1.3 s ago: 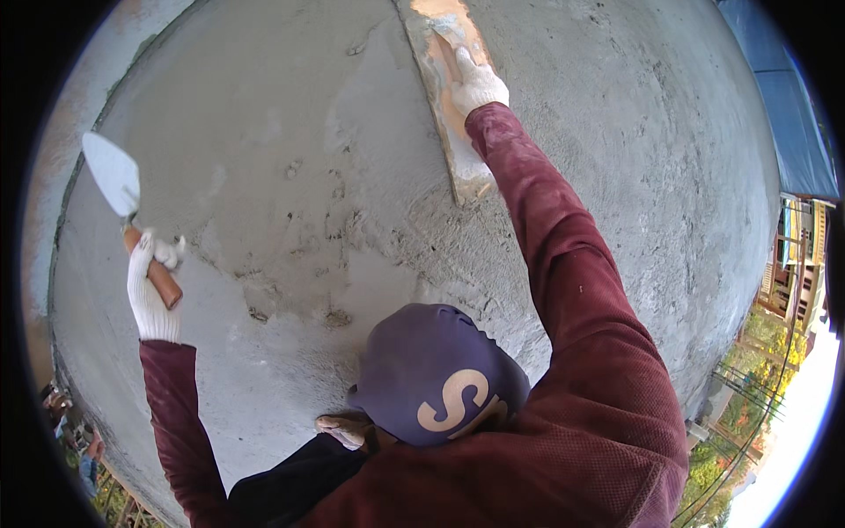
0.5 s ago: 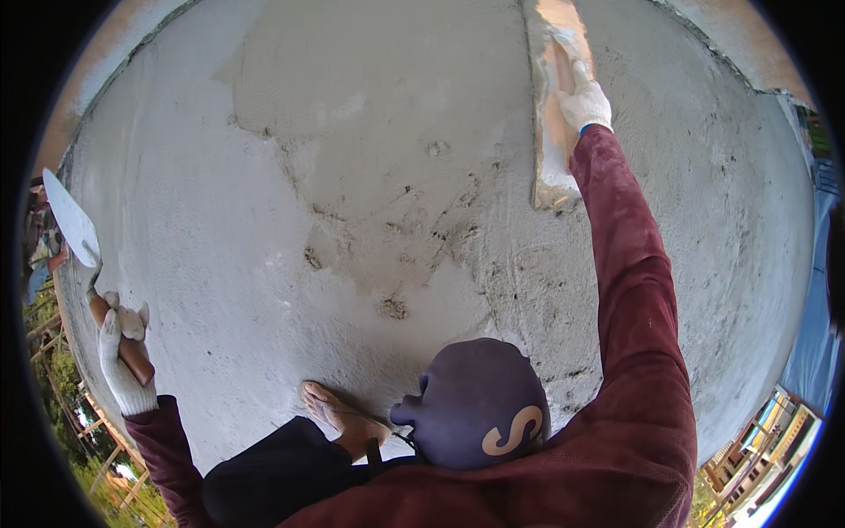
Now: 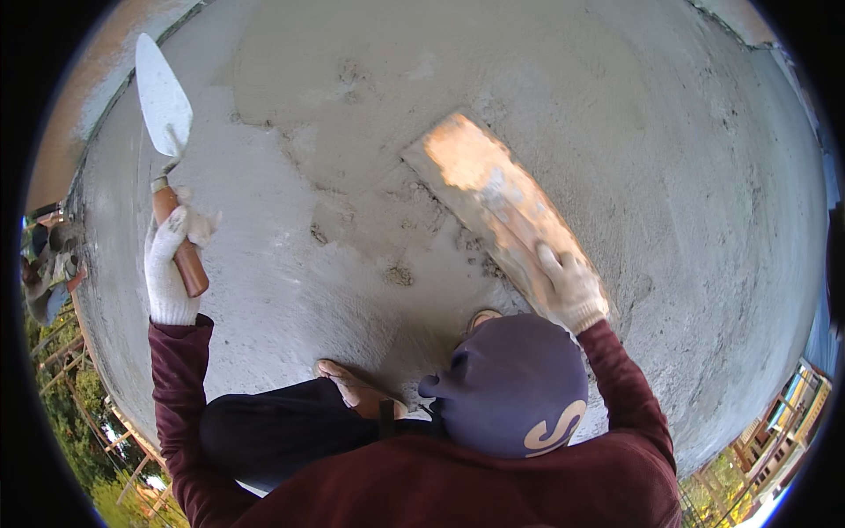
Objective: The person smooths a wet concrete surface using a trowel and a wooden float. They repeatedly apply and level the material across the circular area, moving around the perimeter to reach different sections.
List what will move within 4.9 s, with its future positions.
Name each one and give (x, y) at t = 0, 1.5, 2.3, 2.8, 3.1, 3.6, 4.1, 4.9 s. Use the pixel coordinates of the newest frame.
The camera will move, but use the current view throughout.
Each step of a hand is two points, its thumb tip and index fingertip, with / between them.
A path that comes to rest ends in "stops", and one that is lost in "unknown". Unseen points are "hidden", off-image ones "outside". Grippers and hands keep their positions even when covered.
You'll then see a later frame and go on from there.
pointed steel trowel with wooden handle: (170, 156) (384, 166) (185, 220) (204, 173) (203, 208) (240, 199) (274, 215) (438, 279)
long wooden float: (508, 215) (583, 184) (478, 187) (441, 129) (487, 138) (570, 162) (617, 300) (597, 299)
left hand: (172, 216)/(181, 192) (377, 189)/(371, 172) (179, 252)/(176, 240) (190, 200)/(196, 188) (193, 230)/(198, 217) (226, 224)/(230, 209) (276, 242)/(274, 228) (417, 395)/(421, 383)
right hand: (542, 271)/(535, 236) (592, 234)/(608, 200) (527, 232)/(518, 199) (475, 152)/(467, 119) (525, 170)/(520, 133) (590, 198)/(598, 166) (607, 358)/(634, 344) (466, 314)/(469, 298)

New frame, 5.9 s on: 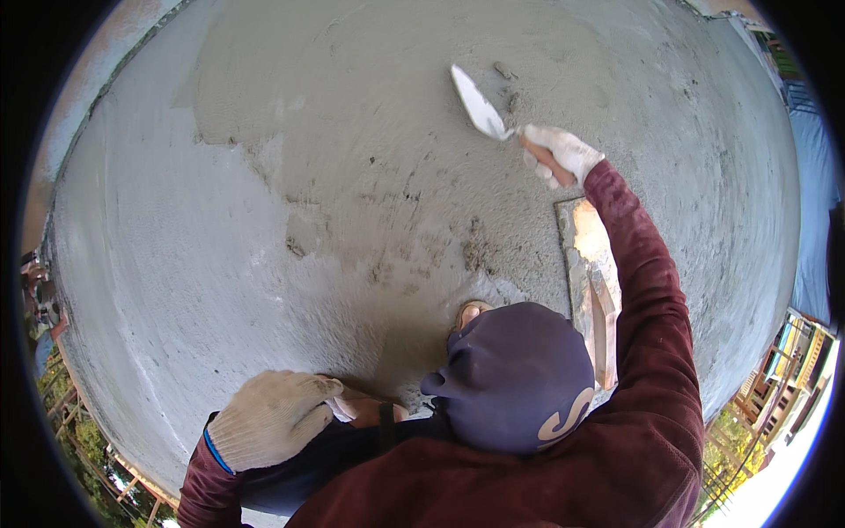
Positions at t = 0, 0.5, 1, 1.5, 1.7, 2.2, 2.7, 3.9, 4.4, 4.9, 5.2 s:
pointed steel trowel with wooden handle: (504, 131) (492, 112) (509, 225) (341, 175) (289, 164) (259, 214) (201, 250) (222, 252) (237, 204) (228, 240) (235, 247)
long wooden float: (593, 286) (593, 286) (593, 286) (595, 291) (583, 279) (496, 126) (532, 207) (567, 213) (597, 138) (622, 137) (574, 72)
left hand: (329, 415)/(332, 390) (327, 399)/(335, 371) (453, 257)/(457, 263) (365, 176)/(369, 188) (315, 171)/(319, 179) (271, 232)/(281, 235) (208, 267)/(222, 272) (220, 262)/(233, 262) (230, 229)/(245, 228) (222, 268)/(235, 264) (231, 273)/(245, 272)
right hand: (534, 133)/(525, 149) (502, 121)/(499, 133) (513, 256)/(521, 244) (592, 332)/(624, 312) (585, 321)/(611, 301) (516, 151)/(511, 118) (552, 257)/(555, 224) (574, 252)/(585, 221) (596, 154)/(607, 124) (624, 130)/(645, 112) (574, 64)/(586, 39)

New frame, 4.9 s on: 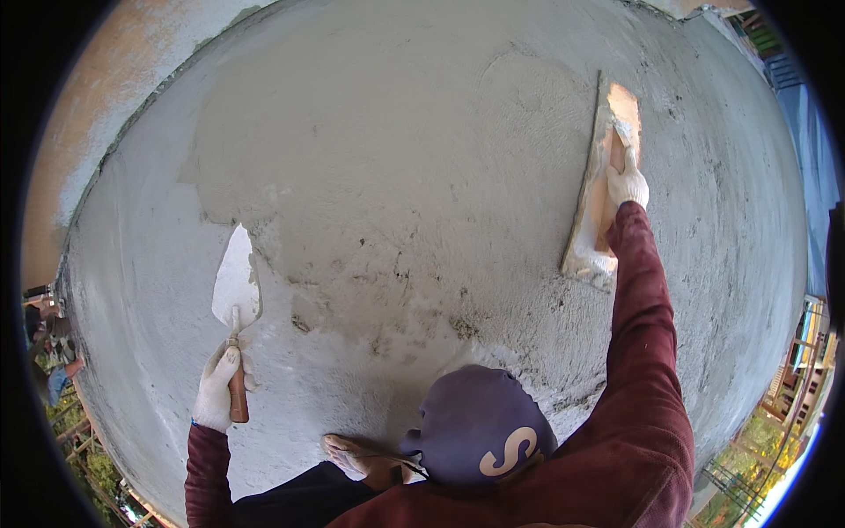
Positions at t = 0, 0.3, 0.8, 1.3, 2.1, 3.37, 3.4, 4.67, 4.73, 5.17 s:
pointed steel trowel with wooden handle: (236, 322) (243, 329) (236, 323) (251, 274) (226, 298) (243, 360) (241, 358) (275, 340) (277, 342) (310, 332)
long wooden float: (606, 177) (549, 118) (571, 258) (507, 146) (596, 264) (400, 298) (392, 298) (523, 281) (525, 284) (591, 317)
left hand: (233, 349)/(245, 342) (241, 353)/(254, 349) (239, 355)/(248, 340) (248, 305)/(260, 295) (225, 318)/(238, 319) (241, 374)/(253, 374) (240, 372)/(252, 372) (270, 354)/(280, 354) (272, 354)/(281, 354) (291, 353)/(303, 348)
right hand: (609, 167)/(627, 143) (550, 108)/(559, 78) (583, 288)/(595, 256) (519, 149)/(518, 117) (595, 295)/(613, 264) (464, 306)/(427, 295) (454, 308)/(419, 297) (625, 324)/(632, 297) (625, 333)/(634, 307) (607, 355)/(617, 331)

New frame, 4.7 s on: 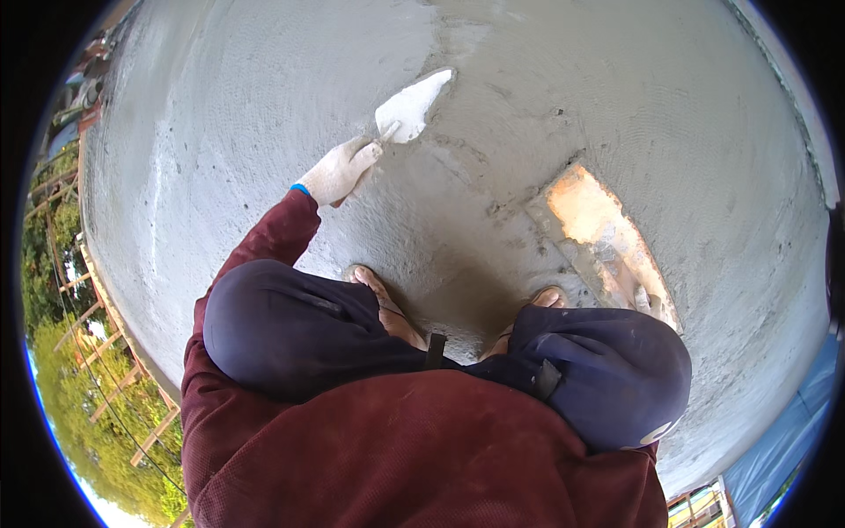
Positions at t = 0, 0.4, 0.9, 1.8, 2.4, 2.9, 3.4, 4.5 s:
pointed steel trowel with wooden handle: (389, 135) (462, 148) (731, 189) (433, 58) (354, 58) (326, 52) (380, 56) (178, 209)
long wooden float: (611, 257) (642, 325) (638, 324) (711, 254) (648, 375) (719, 330) (705, 102) (442, 77)
left hand: (381, 143)/(376, 151) (437, 154)/(433, 159) (715, 202)/(717, 177) (408, 107)/(404, 82) (326, 103)/(332, 80) (305, 99)/(303, 91) (364, 151)/(336, 108) (144, 274)/(186, 214)
right hand: (652, 360)/(671, 347) (630, 364)/(650, 353) (618, 368)/(635, 358) (711, 265)/(729, 255) (656, 375)/(669, 392) (718, 327)/(731, 339) (700, 119)/(720, 105) (489, 121)/(479, 80)

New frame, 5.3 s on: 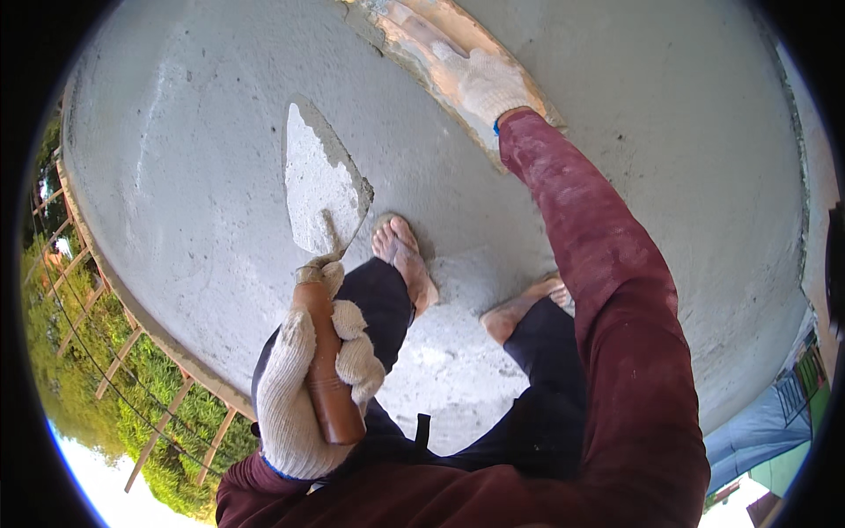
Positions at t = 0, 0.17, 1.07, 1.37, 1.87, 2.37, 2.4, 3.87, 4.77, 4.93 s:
pointed steel trowel with wooden handle: (325, 253) (326, 305) (331, 333) (337, 356) (320, 398) (301, 389) (302, 378) (208, 255) (346, 200) (342, 192)
long wooden float: (452, 59) (466, 117) (535, 174) (536, 183) (550, 226) (547, 229) (547, 227) (505, 256) (513, 244) (540, 290)
left hand: (285, 314)/(328, 273) (311, 337)/(340, 314) (353, 370)/(358, 357) (358, 396)/(361, 368) (321, 432)/(323, 396) (304, 427)/(303, 393) (305, 414)/(304, 383) (202, 294)/(206, 238) (319, 241)/(337, 192) (324, 227)/(336, 185)
right hand: (447, 82)/(450, 56) (476, 142)/(496, 124) (545, 184)/(528, 160) (555, 204)/(553, 183) (580, 297)/(567, 269) (559, 282)/(570, 255) (558, 275)/(571, 249) (515, 293)/(532, 271) (501, 252)/(513, 225) (527, 319)/(542, 303)

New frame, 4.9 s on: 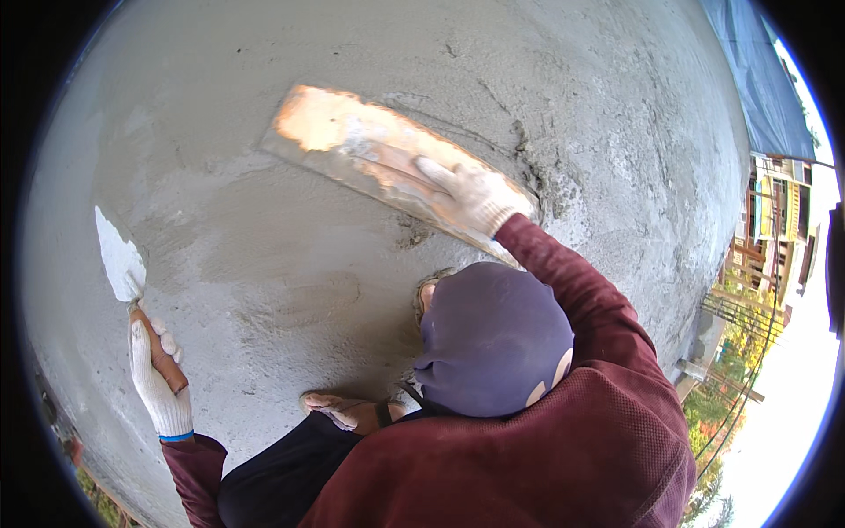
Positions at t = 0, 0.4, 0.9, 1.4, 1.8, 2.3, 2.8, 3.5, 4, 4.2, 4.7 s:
pointed steel trowel with wooden handle: (133, 298) (149, 297) (151, 287) (141, 263) (145, 305) (139, 257) (125, 337) (123, 309) (112, 315) (110, 321) (112, 296)
long wooden float: (396, 162) (574, 291) (545, 158) (423, 119) (462, 137) (320, 146) (274, 178) (337, 232) (388, 95) (440, 119) (334, 140)
left hand: (135, 327)/(142, 303) (152, 313)/(156, 296) (150, 315)/(156, 293) (142, 293)/(151, 274) (144, 327)/(156, 315) (139, 297)/(152, 275) (128, 363)/(143, 344) (126, 341)/(138, 324) (115, 344)/(129, 324) (115, 346)/(127, 327) (109, 332)/(121, 303)
right hand: (432, 193)/(425, 167) (581, 330)/(603, 308) (549, 177)/(572, 147) (439, 132)/(442, 95) (482, 164)/(487, 125) (353, 151)/(333, 122) (285, 176)/(271, 153) (397, 233)/(366, 230) (422, 105)/(403, 73) (480, 157)/(465, 120) (360, 151)/(336, 131)

